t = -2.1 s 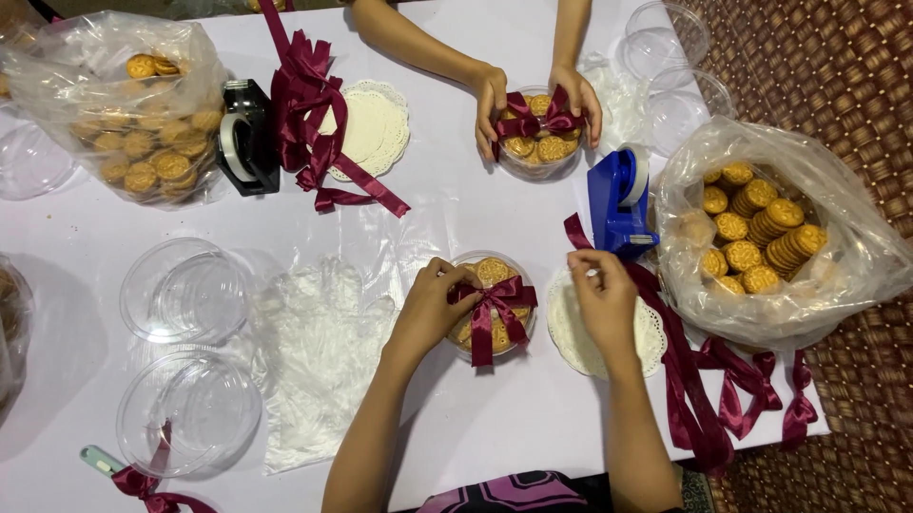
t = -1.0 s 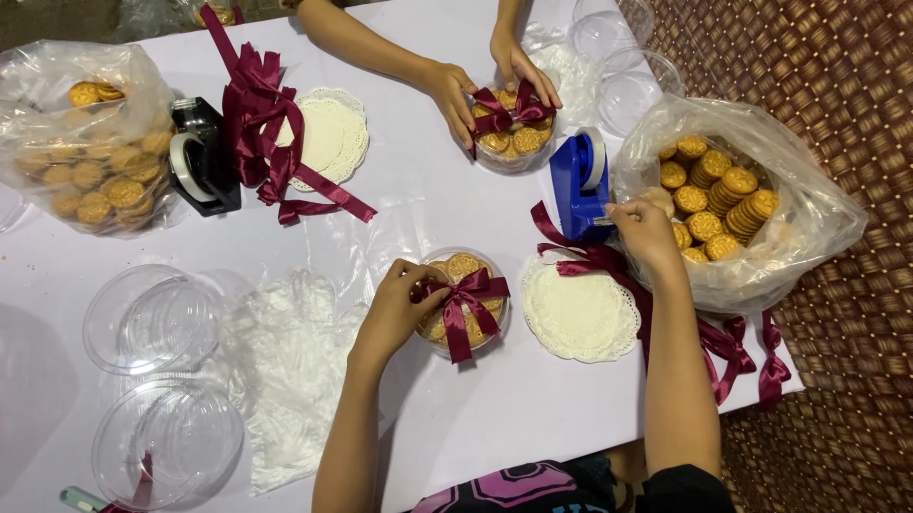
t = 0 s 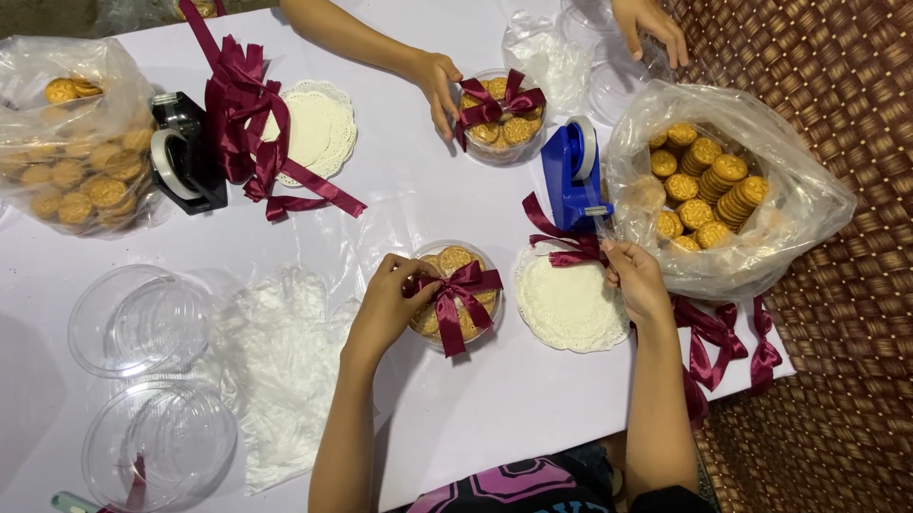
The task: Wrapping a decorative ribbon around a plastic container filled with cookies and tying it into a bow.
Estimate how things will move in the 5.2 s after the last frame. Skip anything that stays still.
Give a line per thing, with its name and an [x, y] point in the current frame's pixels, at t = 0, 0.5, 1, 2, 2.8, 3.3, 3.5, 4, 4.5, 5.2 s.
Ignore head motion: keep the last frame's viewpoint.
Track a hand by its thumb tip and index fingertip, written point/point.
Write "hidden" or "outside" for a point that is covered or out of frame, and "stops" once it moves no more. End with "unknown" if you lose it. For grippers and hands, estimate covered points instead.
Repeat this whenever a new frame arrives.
small piece of clear tape: [603, 238] [602, 244] [605, 241] [598, 246] [604, 228] [608, 213] [615, 191] [603, 226] [599, 236] [602, 240]
right hand: [608, 242]/[603, 252] [605, 246]/[607, 252] [611, 249]/[613, 253] [610, 266]/[599, 252] [603, 232]/[606, 231] [613, 213]/[606, 216] [617, 190]/[612, 191] [605, 223]/[605, 223] [601, 237]/[604, 235] [608, 239]/[610, 239]

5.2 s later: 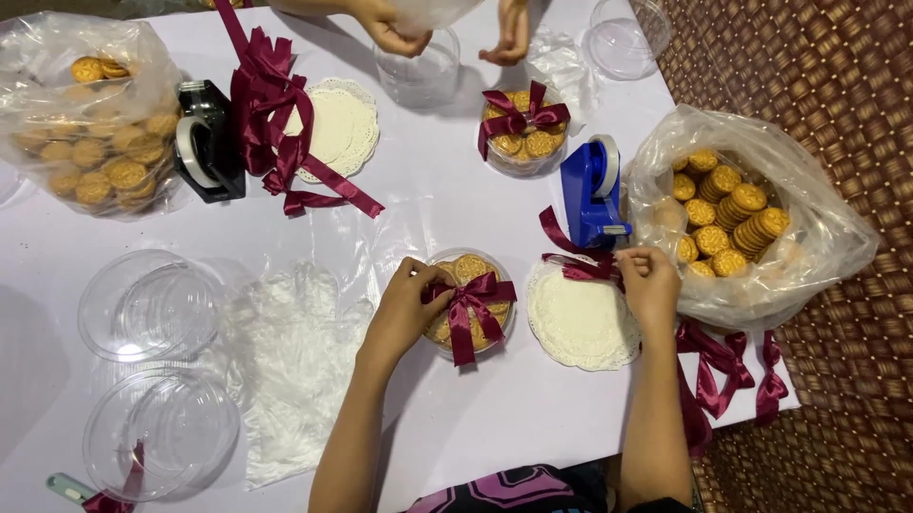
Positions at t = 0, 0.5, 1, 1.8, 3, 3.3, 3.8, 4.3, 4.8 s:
small piece of clear tape: [618, 255] [490, 292] [471, 293] [469, 290] [463, 293] [467, 305] [465, 293] hidden hidden
left hand: [452, 295]/[450, 286] [451, 296]/[450, 285] [456, 296]/[453, 281] [455, 315]/[450, 286] stops
right hand: [624, 254]/[626, 254] [496, 310]/[494, 299] [479, 306]/[476, 281] [478, 302]/[478, 292] [471, 294]/[472, 287] [472, 308]/[472, 302] [469, 294]/[470, 289] [468, 293]/[473, 286] [468, 293]/[465, 287]

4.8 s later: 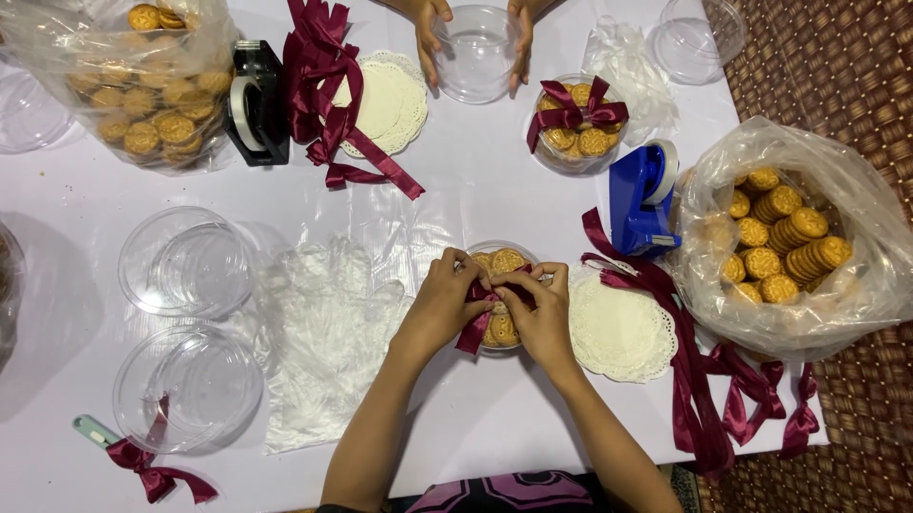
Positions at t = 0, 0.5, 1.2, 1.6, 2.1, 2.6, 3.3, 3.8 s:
left hand: [489, 308]/[482, 289] [489, 308]/[482, 290] [490, 310]/[482, 289] [486, 311]/[480, 289] [473, 296]/[465, 276] [482, 277]/[475, 272] [481, 264]/[477, 264] [478, 262]/[478, 263]
right hand: [500, 289]/[498, 283] [501, 295]/[496, 277] [501, 304]/[493, 292] [504, 323]/[495, 294] [547, 295]/[533, 274] [523, 270]/[526, 269] [488, 351]/[478, 339] [485, 361]/[487, 327]

